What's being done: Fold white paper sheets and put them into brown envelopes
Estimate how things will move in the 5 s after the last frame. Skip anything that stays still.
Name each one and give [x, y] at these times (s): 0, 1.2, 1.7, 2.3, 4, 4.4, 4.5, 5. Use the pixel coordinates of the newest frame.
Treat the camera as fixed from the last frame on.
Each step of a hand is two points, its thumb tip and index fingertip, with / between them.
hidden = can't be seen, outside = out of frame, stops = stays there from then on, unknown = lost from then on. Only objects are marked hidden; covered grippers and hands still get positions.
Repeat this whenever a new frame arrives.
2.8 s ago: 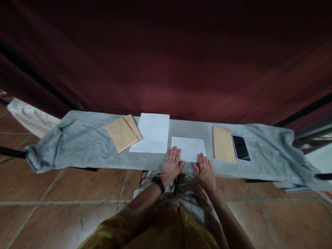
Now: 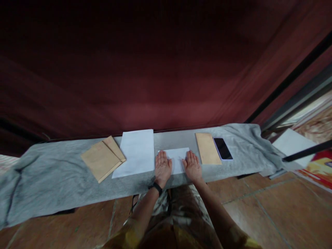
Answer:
folded white paper sheet: [175, 161] [176, 162] [176, 161] [176, 161] [177, 168] [175, 172] [174, 168] [177, 167]
left hand: [169, 161]/[164, 153] [169, 180]/[164, 168] [176, 184]/[177, 170] [171, 180]/[168, 167] [166, 169]/[162, 162] [165, 162]/[166, 161] [166, 158]/[166, 156] [163, 175]/[172, 171]
right hand: [183, 161]/[188, 153] [188, 176]/[193, 164] [178, 182]/[178, 170] [188, 178]/[191, 166] [188, 165]/[187, 166] [185, 171]/[184, 170] [185, 166]/[185, 166] [188, 170]/[185, 163]

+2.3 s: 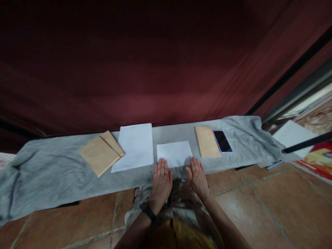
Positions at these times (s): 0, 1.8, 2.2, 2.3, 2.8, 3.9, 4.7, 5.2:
folded white paper sheet: [174, 154] [176, 161] [174, 166] [173, 161] [176, 160] [175, 159] [175, 154] [174, 153]
left hand: [170, 173]/[166, 161] [164, 163]/[161, 156] [164, 156]/[165, 155] [164, 152]/[164, 150] [162, 169]/[171, 164] [163, 175]/[169, 170] [166, 159]/[165, 159] [167, 158]/[162, 150]
right hand: [187, 171]/[190, 159] [187, 158]/[186, 159] [183, 164]/[183, 164] [184, 159]/[184, 160] [187, 163]/[184, 156] [191, 171]/[185, 167] [187, 158]/[186, 159] [186, 156]/[185, 157]

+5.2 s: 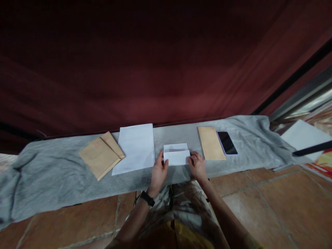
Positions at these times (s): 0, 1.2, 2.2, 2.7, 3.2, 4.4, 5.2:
left hand: [169, 161]/[163, 152] [168, 162]/[168, 157] [170, 181]/[178, 173] [170, 181]/[178, 174] [170, 174]/[178, 167] [171, 179]/[174, 171] [167, 157]/[166, 152]
right hand: [189, 158]/[188, 159] [188, 157]/[188, 158] [174, 163]/[169, 156] [171, 153]/[169, 145] [182, 185]/[177, 172] [190, 174]/[185, 172] [190, 156]/[190, 157]

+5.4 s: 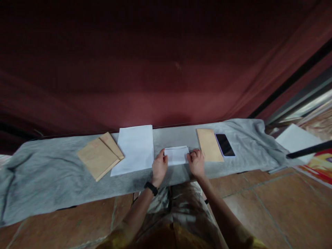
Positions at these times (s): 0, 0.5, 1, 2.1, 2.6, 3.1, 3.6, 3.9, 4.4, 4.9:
left hand: [166, 156]/[164, 150] [165, 155]/[166, 152] [176, 165]/[175, 156] [177, 169]/[180, 158] [176, 172]/[178, 162] [178, 168]/[176, 158] [173, 159]/[169, 149] [173, 159]/[168, 150] [175, 159]/[168, 150] [169, 166]/[172, 158]
right hand: [188, 155]/[189, 156] [187, 153]/[189, 154] [187, 153]/[188, 153] [179, 167]/[179, 157] [179, 168]/[178, 158] [183, 171]/[183, 161] [184, 166]/[182, 158] [180, 156]/[180, 148] [183, 154]/[185, 146] [188, 164]/[187, 156]

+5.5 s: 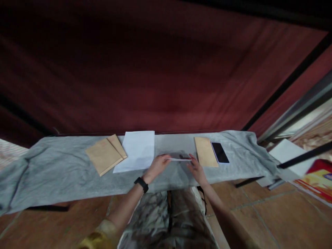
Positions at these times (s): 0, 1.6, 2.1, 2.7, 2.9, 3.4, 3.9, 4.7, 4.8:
folded white paper sheet: [180, 158] [175, 164] [174, 161] stops
left hand: [170, 160]/[171, 161] [164, 165]/[163, 161] [162, 165]/[162, 160] [172, 165]/[171, 158] [172, 166]/[171, 157] [170, 165]/[167, 156] [169, 168]/[165, 159] [176, 165]/[174, 157] [173, 165]/[171, 157]

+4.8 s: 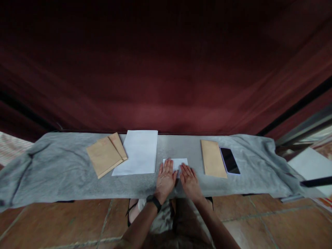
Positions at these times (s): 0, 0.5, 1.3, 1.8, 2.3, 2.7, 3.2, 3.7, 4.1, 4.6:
left hand: [176, 172]/[174, 162] [171, 171]/[169, 160] [182, 174]/[182, 164] [176, 170]/[172, 160] [176, 170]/[169, 159] [177, 170]/[169, 159] [174, 171]/[167, 160] [182, 174]/[178, 163] [173, 173]/[170, 162] [173, 173]/[170, 162]
right hand: [182, 175]/[179, 167] [184, 158]/[180, 158] [187, 176]/[184, 173] [186, 173]/[184, 167] [182, 168]/[184, 158] [184, 169]/[186, 159] [183, 177]/[185, 166] [185, 177]/[184, 166] [181, 170]/[181, 163] [184, 171]/[186, 161]

